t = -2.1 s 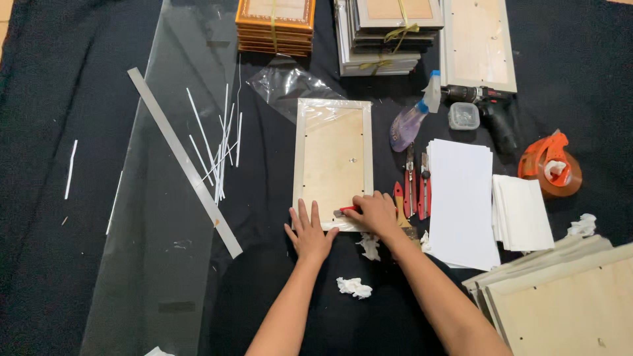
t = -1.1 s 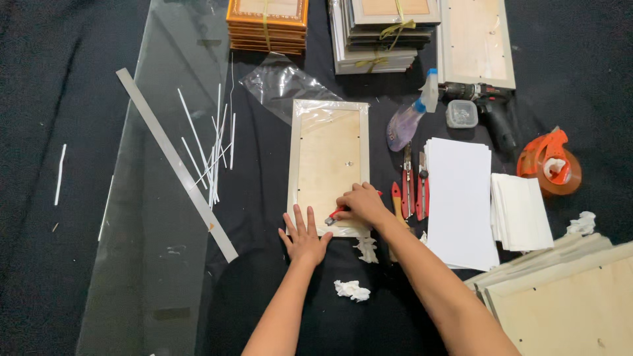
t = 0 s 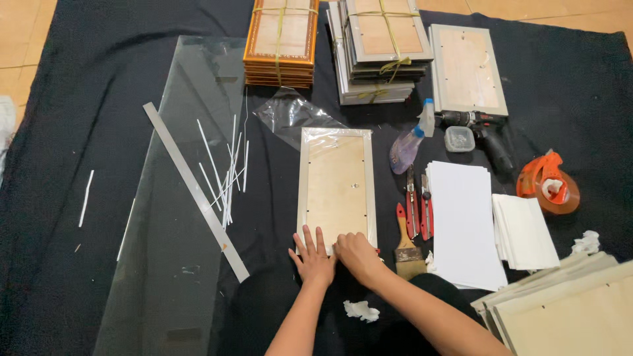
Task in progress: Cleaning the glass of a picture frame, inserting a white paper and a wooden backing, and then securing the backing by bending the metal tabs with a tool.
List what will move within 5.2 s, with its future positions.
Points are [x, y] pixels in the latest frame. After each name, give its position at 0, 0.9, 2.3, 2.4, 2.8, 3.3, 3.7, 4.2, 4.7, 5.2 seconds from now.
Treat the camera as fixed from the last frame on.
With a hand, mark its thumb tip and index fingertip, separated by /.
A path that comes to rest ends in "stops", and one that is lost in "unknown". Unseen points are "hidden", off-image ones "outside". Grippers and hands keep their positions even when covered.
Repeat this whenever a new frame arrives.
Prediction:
red utility knife: [377, 252] hidden [360, 226] [359, 225] [358, 225] [363, 230] [373, 241] [380, 234] [379, 226] [359, 175]
left hand: [338, 252]/[318, 230] [334, 249]/[317, 226] [341, 259]/[343, 228] [340, 258]/[342, 229] [340, 254]/[340, 228] [347, 255]/[341, 227] [348, 255]/[340, 227] [348, 253]/[340, 226] [351, 253]/[342, 227] [356, 262]/[343, 217]
right hand: [344, 249]/[342, 250] [341, 255]/[340, 257] [352, 232]/[367, 223] [350, 229]/[365, 221] [350, 224]/[362, 222] [362, 227]/[366, 225] [370, 225]/[368, 223] [379, 227]/[373, 226] [378, 208]/[374, 208] [356, 180]/[363, 171]

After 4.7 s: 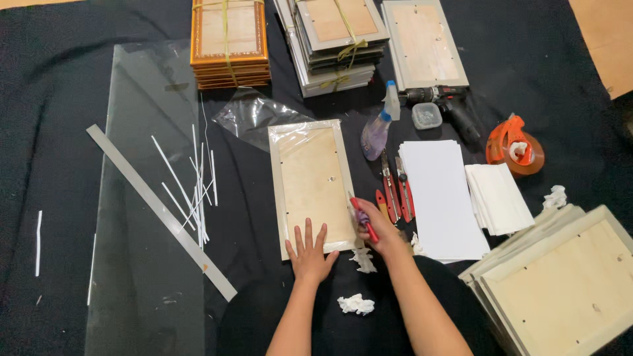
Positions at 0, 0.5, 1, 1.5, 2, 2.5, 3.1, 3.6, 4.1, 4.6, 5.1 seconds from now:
red utility knife: [362, 218] [334, 169] [343, 158] [334, 165] [333, 164] [335, 165] [352, 172] [355, 171] [309, 152] [309, 99] [319, 142]
right hand: [357, 200]/[354, 200] [331, 175]/[337, 164] [339, 162]/[345, 155] [331, 172]/[336, 160] [329, 169]/[337, 159] [333, 166]/[337, 159] [350, 161]/[348, 171] [353, 161]/[345, 158] [308, 157]/[308, 146] [311, 105]/[307, 93] [323, 146]/[318, 134]

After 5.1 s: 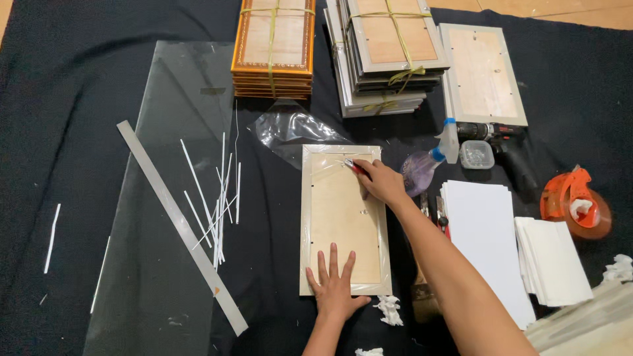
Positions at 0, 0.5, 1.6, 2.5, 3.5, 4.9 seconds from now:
red utility knife: [356, 168] [355, 165] [372, 153] [374, 144] [334, 196] [323, 184]
left hand: [369, 300]/[353, 252] [369, 301]/[353, 253] [368, 301]/[353, 253] [368, 302]/[354, 254] [328, 260]/[298, 233] [326, 261]/[299, 231]
right hand: [360, 174]/[355, 159] [360, 169]/[354, 157] [354, 156]/[356, 154] [365, 144]/[360, 147] [330, 206]/[335, 191] [322, 195]/[325, 187]

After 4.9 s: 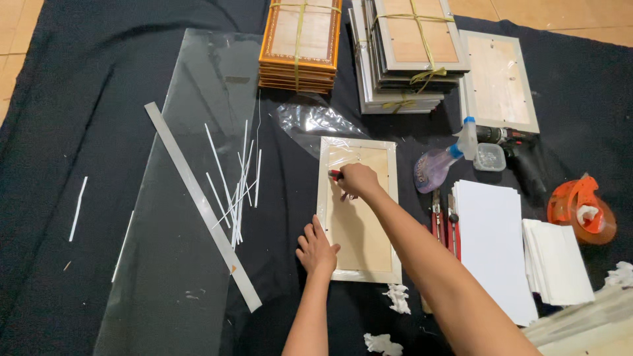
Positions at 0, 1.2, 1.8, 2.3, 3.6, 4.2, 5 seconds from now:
red utility knife: [337, 175] [357, 221] [350, 232] [347, 231] [324, 226] [357, 235] [416, 240]
left hand: [338, 247]/[313, 218] [328, 242]/[311, 219] [328, 247]/[314, 232] [327, 247]/[313, 224] [324, 244]/[314, 233] [324, 240]/[314, 234] [323, 229]/[313, 226]
right hand: [336, 185]/[338, 178] [370, 220]/[358, 212] [351, 239]/[351, 228] [347, 238]/[348, 229] [292, 226]/[296, 232] [363, 245]/[357, 227] [403, 250]/[406, 247]

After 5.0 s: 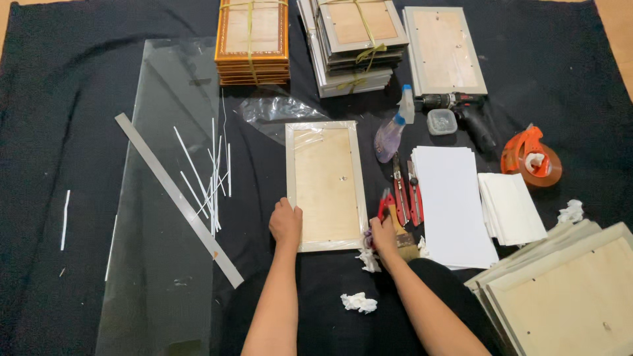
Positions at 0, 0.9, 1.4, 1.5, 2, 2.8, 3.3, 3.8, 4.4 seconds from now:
red utility knife: [384, 207] [356, 195] [364, 183] [367, 168] [353, 138] stops
clear plastic wrapper: [278, 116] [278, 116] [278, 116] [278, 116] [278, 116] [278, 116] [278, 116] [280, 103] [282, 103]
left hand: [296, 208]/[287, 206] [328, 240]/[328, 241] [331, 241]/[331, 243] [330, 245]/[332, 245] [326, 245]/[331, 248] [291, 161]/[279, 160] [290, 158]/[281, 156] [307, 142]/[306, 125] [316, 122]/[316, 123]
right hand: [372, 217]/[377, 215] [357, 206]/[366, 207] [356, 192]/[370, 196] [363, 177]/[367, 180] [349, 149]/[359, 152] [345, 152]/[357, 150] stops

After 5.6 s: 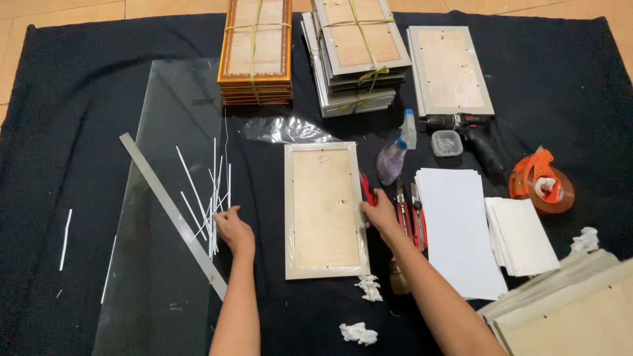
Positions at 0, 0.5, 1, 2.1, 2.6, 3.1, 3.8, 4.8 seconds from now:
red utility knife: [367, 190] [376, 249] [372, 250] [357, 237] [354, 235] [357, 235] [363, 238] [370, 234]
left hand: [235, 217]/[239, 208] [316, 267]/[291, 248] [327, 270]/[280, 248] [332, 273]/[284, 242] stops
right hand: [359, 203]/[368, 193] [375, 248]/[370, 243] [365, 243]/[367, 248] [357, 247]/[361, 234] [355, 250]/[360, 230] [355, 244]/[361, 229] [359, 239]/[359, 227] [370, 231]/[368, 228]

